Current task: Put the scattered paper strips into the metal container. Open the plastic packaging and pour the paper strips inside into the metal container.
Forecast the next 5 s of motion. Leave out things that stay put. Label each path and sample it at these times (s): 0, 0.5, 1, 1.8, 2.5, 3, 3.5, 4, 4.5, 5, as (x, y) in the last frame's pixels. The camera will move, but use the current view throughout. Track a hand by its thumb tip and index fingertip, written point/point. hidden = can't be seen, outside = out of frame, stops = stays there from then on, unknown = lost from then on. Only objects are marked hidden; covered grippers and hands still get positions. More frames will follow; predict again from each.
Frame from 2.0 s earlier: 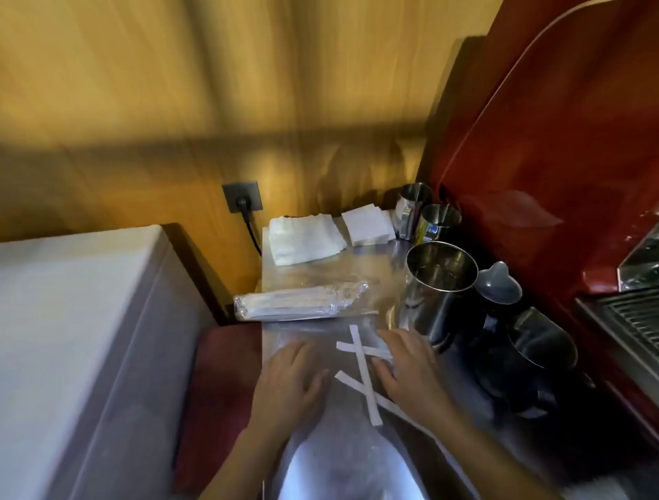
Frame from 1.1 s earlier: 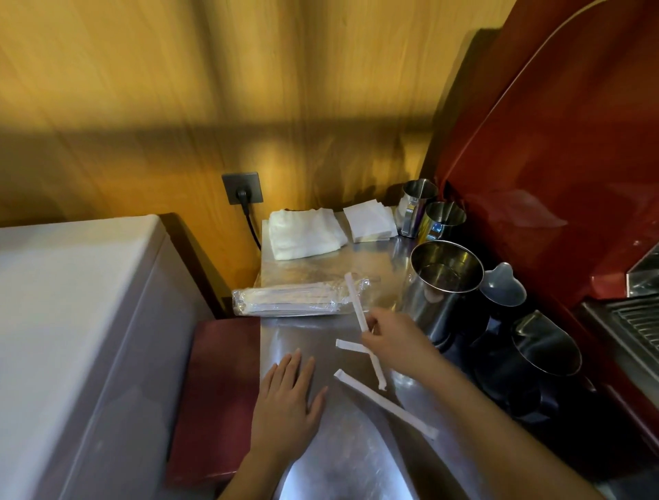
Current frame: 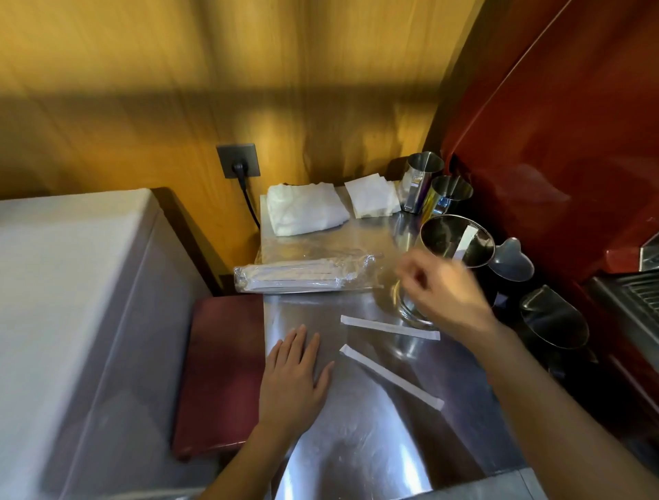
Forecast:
white paper strip: (392, 377) (378, 367) (375, 330) (412, 224) (456, 246) stops
white paper strip: (390, 328) (390, 328) (375, 324) (415, 223) (464, 250) (456, 247) stops
clear plastic bag: (306, 274) (306, 274) (306, 274) (306, 274) (306, 274) (306, 274) (311, 274) (311, 280) (308, 298) (307, 288)
bundle of white paper strips: (293, 275) (293, 275) (293, 275) (293, 275) (293, 275) (293, 275) (294, 276) (292, 292) (295, 306) (303, 310)
left hand: (327, 365)/(315, 345) (328, 364)/(315, 342) (328, 364)/(317, 343) (326, 371)/(316, 349) (327, 367)/(316, 350) (305, 310)/(304, 313) (307, 286)/(310, 260) (309, 313)/(315, 290) (325, 315)/(314, 288) (321, 323)/(314, 306)
right hand: (398, 269)/(396, 269) (379, 367)/(378, 360) (381, 333)/(376, 311) (402, 221)/(407, 225) (462, 221)/(464, 225) (355, 254)/(356, 260) (334, 278)/(329, 273) (313, 262)/(311, 246) (315, 275)/(316, 275) (313, 276)/(322, 269)

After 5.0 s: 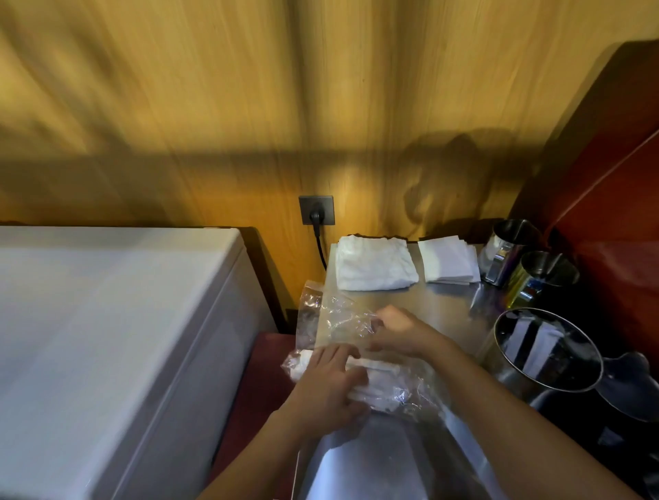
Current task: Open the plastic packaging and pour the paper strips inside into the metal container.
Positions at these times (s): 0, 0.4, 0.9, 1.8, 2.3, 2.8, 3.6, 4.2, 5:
clear plastic bag: (357, 356) (356, 344) (353, 339) (357, 328) (357, 322) (337, 317) (328, 289) (339, 222) (399, 265)
bundle of white paper strips: (350, 378) (358, 404) (348, 410) (348, 393) (348, 390) (345, 381) (356, 389) (385, 313) (464, 326)
left hand: (365, 400)/(362, 377) (329, 346)/(317, 344) (302, 327)/(301, 334) (333, 256)/(328, 230) (364, 271)/(358, 188) (346, 245)/(339, 259) (420, 228)/(413, 252) (374, 114)/(384, 132) (340, 175)/(338, 183)
right hand: (365, 344)/(375, 339) (368, 322)/(363, 317) (354, 307)/(359, 301) (357, 286)/(363, 277) (392, 285)/(407, 280) (395, 317)/(396, 252) (412, 296)/(412, 303) (428, 300)/(437, 278) (512, 274)/(509, 286)

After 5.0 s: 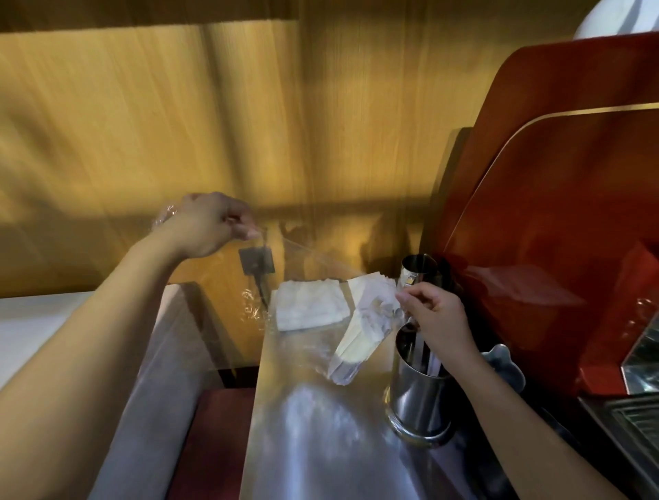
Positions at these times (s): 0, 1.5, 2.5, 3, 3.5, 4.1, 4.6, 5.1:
clear plastic bag: (312, 294) (275, 349) (268, 347) (279, 277) (311, 241) (477, 235) (574, 261) (608, 241)
bundle of white paper strips: (362, 335) (306, 385) (307, 385) (313, 337) (329, 316) (476, 344) (589, 408) (628, 394)
left hand: (258, 227)/(256, 233) (221, 305)/(222, 312) (348, 294)/(345, 296) (320, 203)/(318, 211) (354, 156)/(351, 163) (567, 111)/(554, 117) outside outside
right hand: (397, 292)/(395, 301) (354, 287)/(355, 294) (362, 293)/(364, 300) (361, 305)/(357, 307) (399, 309)/(392, 312) (583, 347)/(578, 348) outside outside

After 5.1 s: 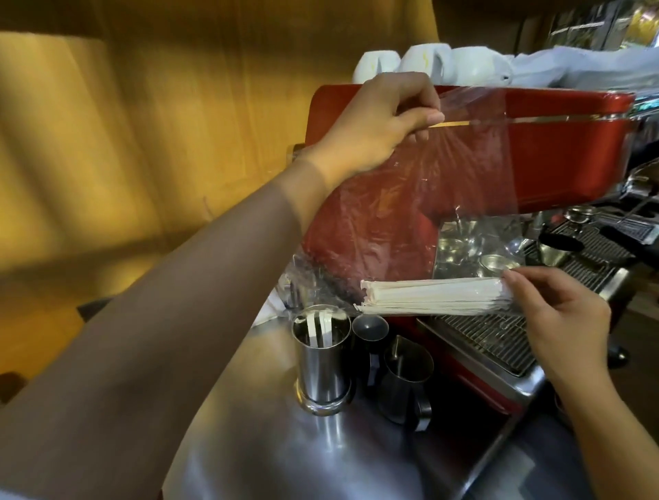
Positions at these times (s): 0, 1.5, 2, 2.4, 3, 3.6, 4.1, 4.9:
clear plastic bag: (402, 211) (328, 237) (323, 243) (326, 250) (327, 239) (327, 222) (334, 219) (321, 197)
bundle of white paper strips: (432, 296) (334, 307) (331, 309) (335, 307) (343, 292) (339, 280) (311, 315) (320, 313)
left hand: (436, 117)/(434, 125) (290, 163)/(290, 168) (274, 209)/(268, 211) (269, 214)/(264, 215) (258, 233)/(257, 232) (249, 226)/(248, 225) (259, 226)/(257, 227) (237, 243)/(237, 244)
right hand: (505, 272)/(502, 269) (415, 227)/(413, 227) (411, 251)/(414, 242) (394, 281)/(394, 272) (391, 249)/(391, 249) (392, 214)/(394, 217) (398, 222)/(399, 225) (375, 245)/(372, 248)

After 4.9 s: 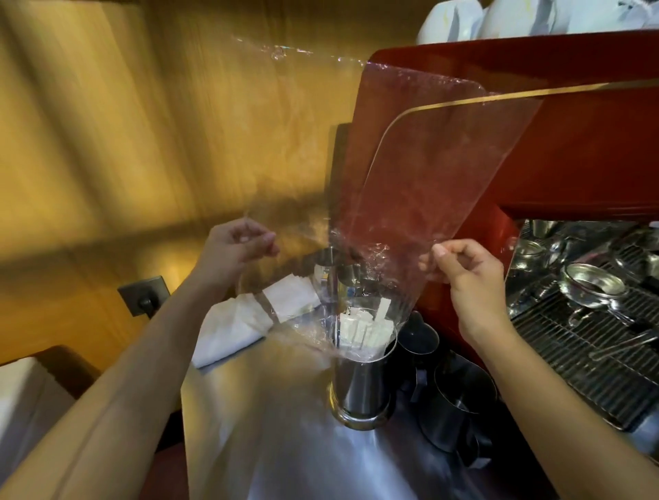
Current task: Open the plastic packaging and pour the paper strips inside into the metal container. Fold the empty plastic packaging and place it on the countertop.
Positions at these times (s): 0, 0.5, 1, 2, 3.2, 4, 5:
clear plastic bag: (373, 186) (379, 176) (353, 213) (320, 189) (215, 352) (226, 351) (187, 415)
left hand: (273, 235)/(273, 237) (275, 218)/(277, 220) (278, 250)/(276, 252) (256, 255)/(251, 252) (101, 380)/(107, 404) (96, 396)/(115, 389) (117, 385)/(113, 366)
right hand: (436, 246)/(432, 250) (425, 245)/(429, 245) (389, 296)/(381, 292) (388, 262)/(389, 264) (287, 309)/(287, 314) (309, 327)/(296, 327) (290, 305)/(283, 300)

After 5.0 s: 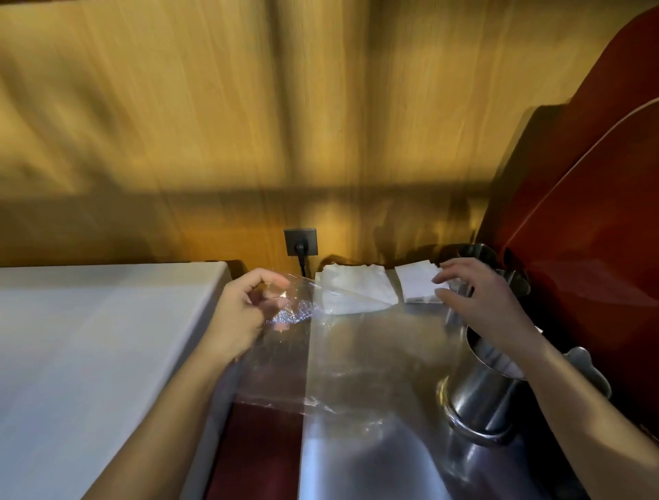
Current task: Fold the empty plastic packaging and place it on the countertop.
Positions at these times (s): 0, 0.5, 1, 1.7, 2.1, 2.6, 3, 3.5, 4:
clear plastic bag: (329, 345) (338, 350) (350, 315) (357, 338) (362, 344) (354, 351) (352, 365) (348, 358) (360, 367)
left hand: (288, 301)/(292, 286) (311, 280)/(312, 257) (277, 302)/(304, 308) (319, 323)/(301, 296) (319, 340)/(320, 318) (306, 325)/(314, 315) (298, 320)/(306, 324) (295, 341)/(297, 319) (301, 357)/(305, 352)
right hand: (435, 288)/(429, 281) (376, 324)/(374, 320) (403, 292)/(404, 286) (408, 318)/(402, 303) (412, 330)/(407, 304) (406, 325)/(402, 308) (403, 335)/(394, 310) (403, 336)/(395, 312) (398, 320)/(396, 319)

